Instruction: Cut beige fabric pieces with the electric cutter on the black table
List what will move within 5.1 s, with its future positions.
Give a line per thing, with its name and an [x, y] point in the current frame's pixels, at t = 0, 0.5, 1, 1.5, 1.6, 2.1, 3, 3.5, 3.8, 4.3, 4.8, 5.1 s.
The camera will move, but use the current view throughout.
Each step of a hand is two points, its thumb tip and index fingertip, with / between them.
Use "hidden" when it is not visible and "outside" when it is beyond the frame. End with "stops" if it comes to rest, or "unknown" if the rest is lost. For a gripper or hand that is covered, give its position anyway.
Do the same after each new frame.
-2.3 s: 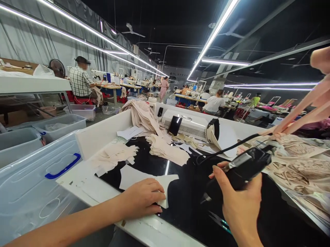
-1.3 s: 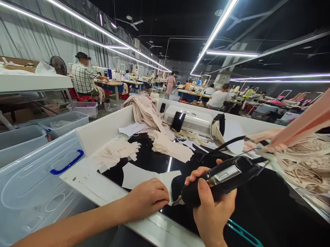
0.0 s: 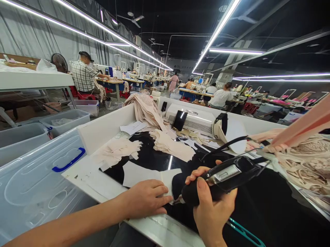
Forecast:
black handheld electric cutter: [221, 180] [220, 179] [220, 178] [220, 177] [220, 176] [217, 177] [214, 178] [219, 183] [243, 169] [230, 165] [226, 164] [225, 164]
pale beige curved fabric piece: [152, 180] [151, 180] [151, 180] [151, 180] [150, 180] [149, 180] [149, 180] [150, 183] [147, 188] stops
left hand: [168, 214]/[172, 199] [167, 213]/[170, 199] [167, 212]/[170, 200] [168, 210]/[170, 199] [168, 209]/[170, 199] [167, 208]/[170, 199] [168, 207]/[171, 199] [163, 210]/[168, 204] [166, 207]/[171, 204] [180, 200]/[180, 194] stops
right hand: [197, 173]/[219, 160] [197, 173]/[215, 164] [197, 173]/[215, 164] [198, 170]/[218, 161] [197, 170]/[217, 161] [196, 172]/[214, 162] [193, 172]/[211, 162] [200, 176]/[213, 169] [220, 161]/[233, 163] [213, 160]/[223, 160] [209, 159]/[220, 158] [208, 159]/[219, 159]

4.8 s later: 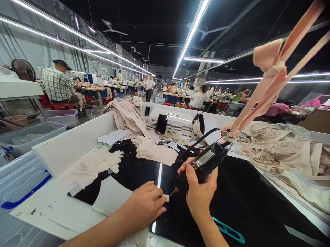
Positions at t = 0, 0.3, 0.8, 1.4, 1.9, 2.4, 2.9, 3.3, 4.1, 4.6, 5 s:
black handheld electric cutter: [202, 165] [200, 165] [204, 168] [204, 167] [199, 167] [200, 168] [200, 168] [200, 167] [197, 168] [193, 172] [194, 175]
left hand: [165, 209]/[167, 202] [165, 210]/[167, 202] [165, 209]/[166, 203] [164, 211]/[165, 206] [157, 211]/[161, 209] [152, 205]/[156, 212] [150, 207]/[157, 208] [150, 207]/[154, 215] [156, 211]/[163, 215] [155, 212]/[163, 214] [149, 210]/[159, 213]
right hand: [186, 162]/[196, 160] [185, 162]/[195, 160] [187, 164]/[196, 164] [187, 163]/[196, 162] [184, 165]/[193, 161] [183, 166]/[194, 163] [183, 165]/[194, 162] [183, 166]/[193, 164] [180, 165]/[189, 165] [177, 168]/[185, 168] [178, 172]/[191, 161]

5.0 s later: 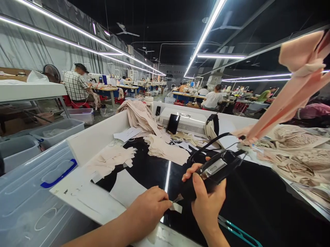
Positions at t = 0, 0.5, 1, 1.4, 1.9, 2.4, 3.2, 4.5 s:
black handheld electric cutter: [210, 174] [209, 173] [217, 177] [214, 174] [213, 180] [218, 181] [222, 186] [222, 181]
pale beige curved fabric piece: [141, 200] [142, 201] [141, 201] [141, 201] [142, 200] [142, 200] [146, 192] [148, 196]
left hand: [161, 205]/[171, 209] [163, 207]/[173, 211] [162, 207]/[172, 211] [161, 208]/[173, 211] [162, 209]/[173, 210] [161, 208]/[172, 212] [153, 203]/[164, 202] [167, 239]/[170, 210]
right hand: [193, 170]/[206, 161] [192, 168]/[203, 162] [199, 170]/[213, 160] [197, 170]/[209, 162] [193, 175]/[207, 164] [199, 175]/[214, 164] [198, 181]/[217, 173] [196, 173]/[213, 168]

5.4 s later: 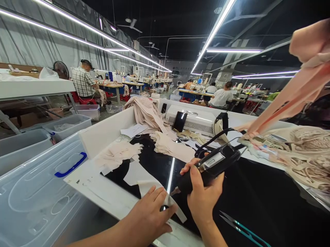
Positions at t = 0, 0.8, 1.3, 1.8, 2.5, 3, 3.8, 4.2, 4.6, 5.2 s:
black handheld electric cutter: [209, 167] [208, 167] [211, 173] [206, 167] [213, 177] [210, 169] [207, 169] [207, 168] [205, 168] [197, 165]
left hand: [169, 235]/[176, 207] [168, 232]/[175, 207] [168, 233]/[175, 207] [168, 231]/[175, 207] [163, 222]/[169, 205] [163, 231]/[168, 206] [164, 232]/[169, 205] [164, 232]/[168, 206] [164, 233]/[168, 206] [153, 204]/[166, 200]
right hand: [191, 163]/[201, 164] [192, 162]/[202, 161] [194, 167]/[206, 162] [189, 163]/[200, 159] [191, 171]/[207, 166] [190, 164]/[203, 161] [188, 164]/[201, 160] [188, 164]/[201, 161] [187, 164]/[200, 159] [183, 161]/[193, 160]

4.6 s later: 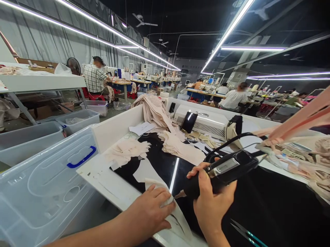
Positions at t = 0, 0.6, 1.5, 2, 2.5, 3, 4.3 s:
black handheld electric cutter: [220, 172] [210, 168] [262, 197] [253, 188] [246, 186] [246, 187] [234, 177]
pale beige curved fabric piece: [160, 192] [159, 191] [166, 201] [168, 198] stops
left hand: [169, 233]/[175, 206] [160, 203]/[173, 200] [164, 188]/[163, 191] [188, 213]/[191, 218] [182, 206]/[184, 211] [183, 216]/[188, 207] [179, 216]/[187, 206]
right hand: [200, 167]/[213, 163] [195, 163]/[206, 163] [231, 184]/[246, 183] [227, 178]/[244, 173] [221, 177]/[239, 172] [221, 176]/[239, 172] [211, 169]/[229, 165]

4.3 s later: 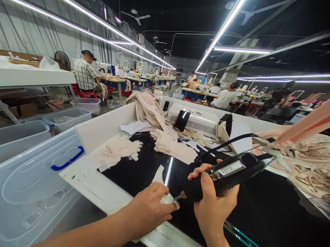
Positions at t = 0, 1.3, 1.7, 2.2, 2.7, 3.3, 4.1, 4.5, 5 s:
black handheld electric cutter: [223, 176] [223, 179] [225, 177] [215, 171] [216, 174] [219, 175] [212, 170] [208, 166] [203, 162]
pale beige curved fabric piece: [159, 200] [160, 208] [160, 208] [160, 208] [164, 212] [160, 216] [161, 214] stops
left hand: [170, 216]/[177, 206] [170, 220]/[170, 209] [166, 219]/[169, 208] [167, 220]/[171, 207] [170, 224]/[170, 207] [162, 196]/[165, 197] [160, 215]/[168, 203] stops
right hand: [201, 169]/[218, 164] [200, 172]/[217, 166] [200, 170]/[218, 165] [194, 164]/[209, 160] [194, 167]/[209, 162] [195, 170]/[211, 164] [191, 165]/[207, 161] [188, 161]/[202, 157] [186, 158]/[198, 155]

